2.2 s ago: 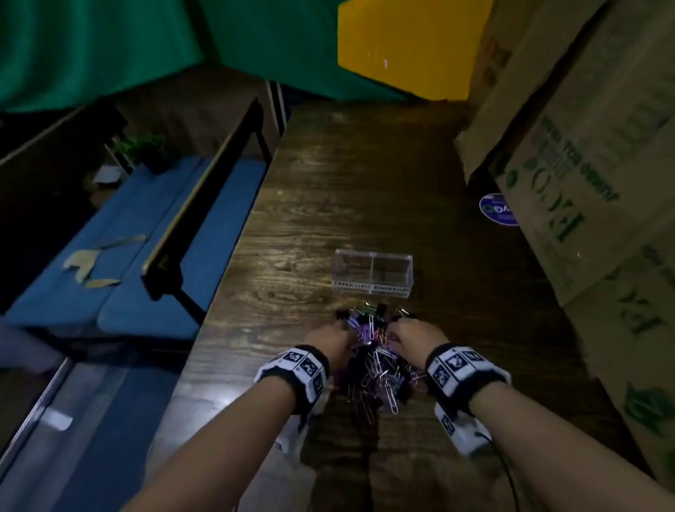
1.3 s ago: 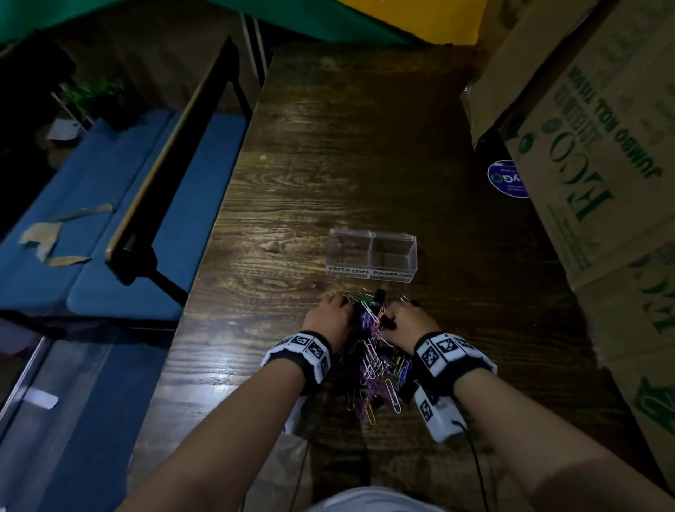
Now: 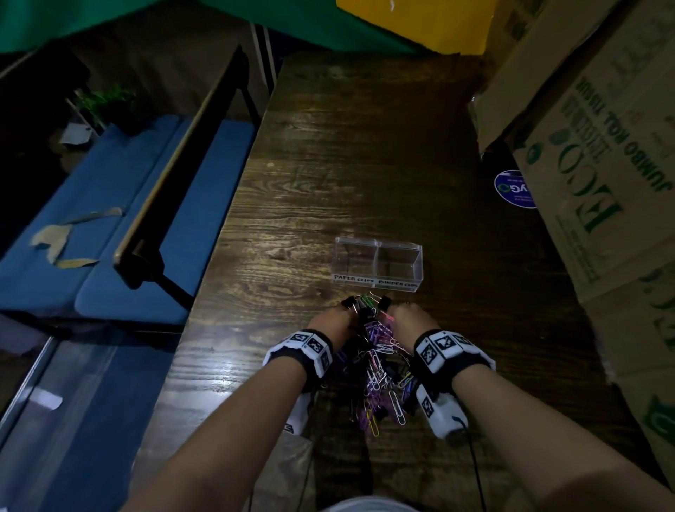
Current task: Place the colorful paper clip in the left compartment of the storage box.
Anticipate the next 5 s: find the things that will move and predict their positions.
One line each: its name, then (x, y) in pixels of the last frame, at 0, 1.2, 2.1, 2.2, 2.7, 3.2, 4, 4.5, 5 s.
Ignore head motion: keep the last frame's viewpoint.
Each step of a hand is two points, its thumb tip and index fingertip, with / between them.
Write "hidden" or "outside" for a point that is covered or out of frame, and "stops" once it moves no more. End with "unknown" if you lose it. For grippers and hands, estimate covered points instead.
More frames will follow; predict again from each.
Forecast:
bunch of purple and pink paper clips: hidden hidden hidden hidden hidden (384, 314) (354, 251) (352, 267) (352, 267)
left hand: (354, 326)/(356, 314) (336, 361)/(342, 315) (343, 339)/(344, 314) (346, 350)/(345, 312) (341, 335)/(338, 313) (336, 315)/(334, 314) (345, 251)/(341, 253) (340, 293)/(324, 299) (325, 327)/(318, 321)
right hand: (396, 321)/(390, 317) (388, 302)/(383, 313) (379, 351)/(377, 321) (381, 350)/(376, 324) (398, 331)/(384, 321) (388, 316)/(388, 323) (357, 253)/(364, 254) (380, 296)/(380, 305) (374, 317)/(382, 315)

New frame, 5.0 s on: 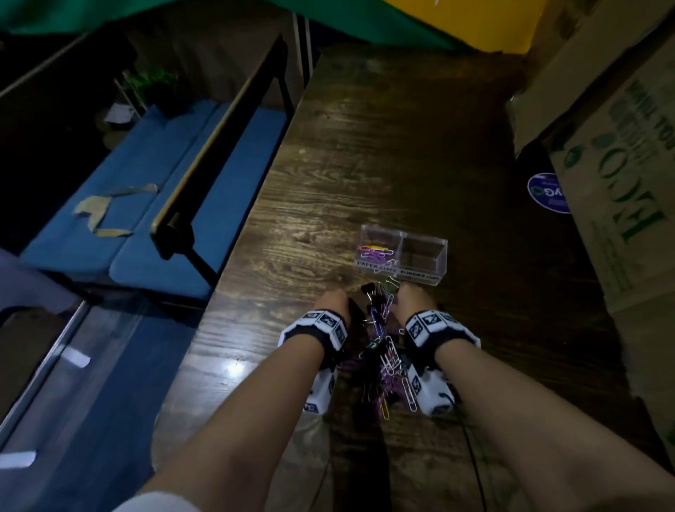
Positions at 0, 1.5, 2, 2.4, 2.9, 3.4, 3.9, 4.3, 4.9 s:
bunch of white and pink paper clips: hidden (403, 324) (417, 323) (413, 326) (424, 309) (421, 313) (411, 316) (411, 314) (438, 306)
left hand: (344, 311)/(337, 305) (341, 331)/(337, 324) (338, 350)/(331, 323) (340, 341)/(333, 334) (322, 308)/(317, 307) (320, 344)/(302, 310) (319, 329)/(307, 322) (335, 308)/(331, 311) (376, 290)/(365, 300)
right hand: (393, 305)/(401, 305) (400, 332)/(406, 334) (410, 332)/(425, 315) (418, 333)/(419, 330) (432, 310)/(424, 313) (422, 317)/(419, 332) (409, 339)/(417, 319) (413, 322)/(417, 324) (427, 322)/(432, 327)

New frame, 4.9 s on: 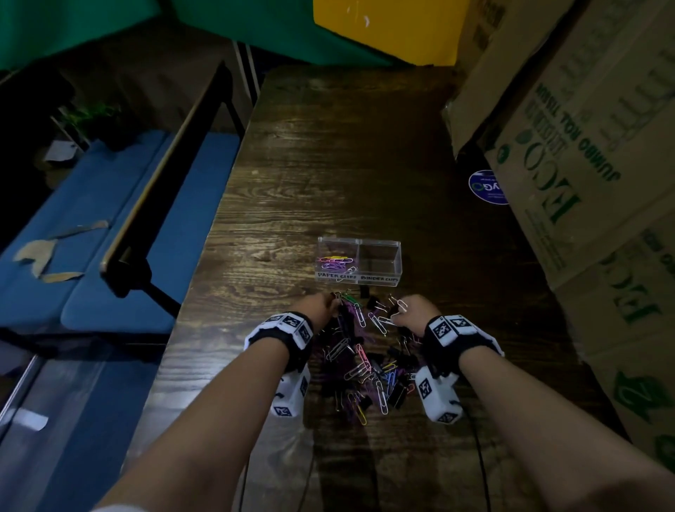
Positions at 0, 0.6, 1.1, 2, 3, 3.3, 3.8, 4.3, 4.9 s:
bunch of white and pink paper clips: (399, 305) (403, 303) (379, 317) (384, 310) (355, 249) (341, 239) hidden hidden hidden
left hand: (338, 299)/(330, 310) (347, 308)/(340, 299) (350, 302)/(351, 284) (352, 297)/(355, 288) (315, 247)/(310, 246) (323, 247)/(320, 250) (346, 266)/(330, 270) (361, 328)/(358, 295) (375, 334)/(372, 320)
right hand: (391, 323)/(395, 326) (395, 308)/(398, 315) (380, 322)/(393, 320) (387, 315)/(390, 311) (354, 257)/(356, 267) (345, 249)/(348, 252) (393, 277)/(401, 287) (405, 328)/(400, 298) (395, 310)/(403, 305)

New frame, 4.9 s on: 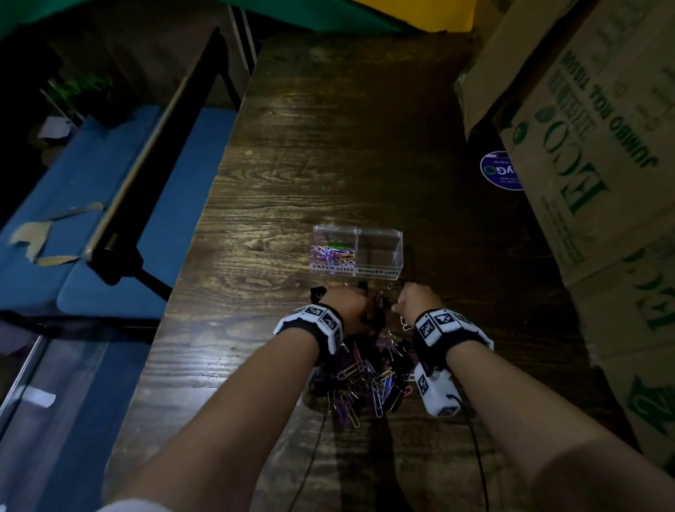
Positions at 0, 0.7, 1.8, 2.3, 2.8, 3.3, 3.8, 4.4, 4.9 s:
bunch of mixed-color paper clips: (397, 304) (415, 327) (424, 323) (449, 329) (433, 340) (418, 350) (409, 321) hidden hidden
left hand: (372, 331)/(370, 316) (378, 310)/(389, 292) (397, 343)/(397, 316) (404, 330)/(408, 309) (406, 360)/(375, 336) (392, 340)/(382, 331) (339, 303)/(345, 299) (340, 300)/(327, 314) (311, 310)/(311, 298)
right hand: (395, 305)/(403, 300) (421, 330)/(410, 319) (424, 326)/(427, 321) (442, 326)/(444, 339) (411, 364)/(436, 353) (415, 353)/(420, 346) (404, 320)/(404, 332) (375, 362)/(406, 366) (385, 354)/(401, 369)

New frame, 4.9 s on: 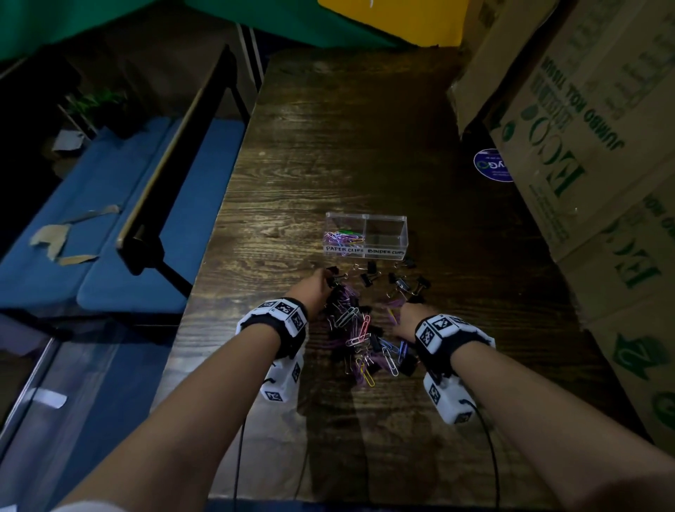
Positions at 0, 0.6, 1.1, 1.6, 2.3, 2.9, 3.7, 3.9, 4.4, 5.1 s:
bunch of mixed-color paper clips: hidden (398, 306) (400, 306) (401, 305) hidden hidden (350, 319) (349, 319) (361, 307) (378, 291)
left hand: (327, 284)/(326, 275) (291, 293)/(284, 299) (289, 315)/(281, 321) (323, 297)/(312, 315) (331, 296)/(326, 280) (332, 310)/(322, 292) (328, 302)/(318, 298) (336, 302)/(323, 293) (334, 305)/(324, 302) (332, 283)/(317, 290)
right hand: (395, 322)/(410, 333) (397, 310)/(393, 312) (401, 331)/(419, 328) (398, 312)/(405, 318) (382, 322)/(393, 325) (354, 310)/(336, 308) (362, 307)/(353, 303) (359, 310)/(352, 303) (370, 310)/(364, 306) (384, 289)/(383, 292)

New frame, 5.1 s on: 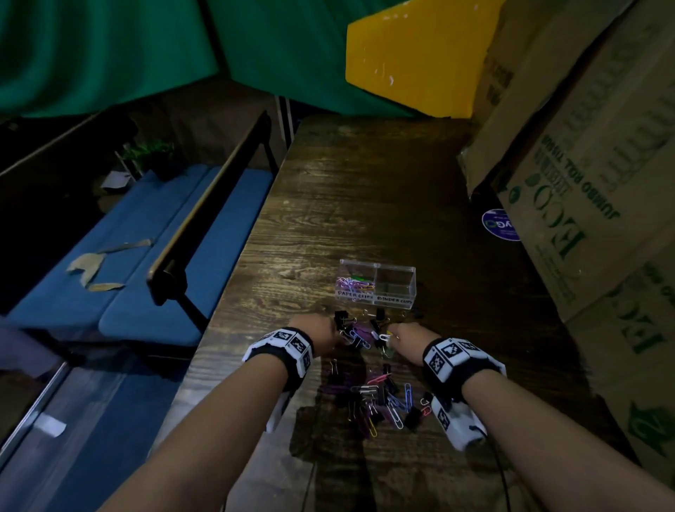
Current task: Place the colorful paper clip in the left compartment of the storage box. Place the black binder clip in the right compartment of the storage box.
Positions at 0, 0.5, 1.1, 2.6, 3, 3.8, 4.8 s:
bunch of mixed-color paper clips: (385, 338) (370, 273) (367, 280) (356, 283) stops
small bunch of pink paper clips: hidden hidden hidden hidden (394, 356) (370, 372) (401, 342)
left hand: (341, 327)/(326, 333) (323, 302)/(315, 309) (353, 267)/(349, 266) (362, 333)/(359, 330) (350, 330)/(360, 320) (345, 338)/(350, 322) (346, 325)/(341, 319)
right hand: (391, 336)/(390, 340) (371, 272)/(371, 273) (369, 276)/(370, 283) (398, 354)/(393, 347) (400, 354)/(404, 364) (379, 371)/(374, 367) (402, 342)/(404, 356)

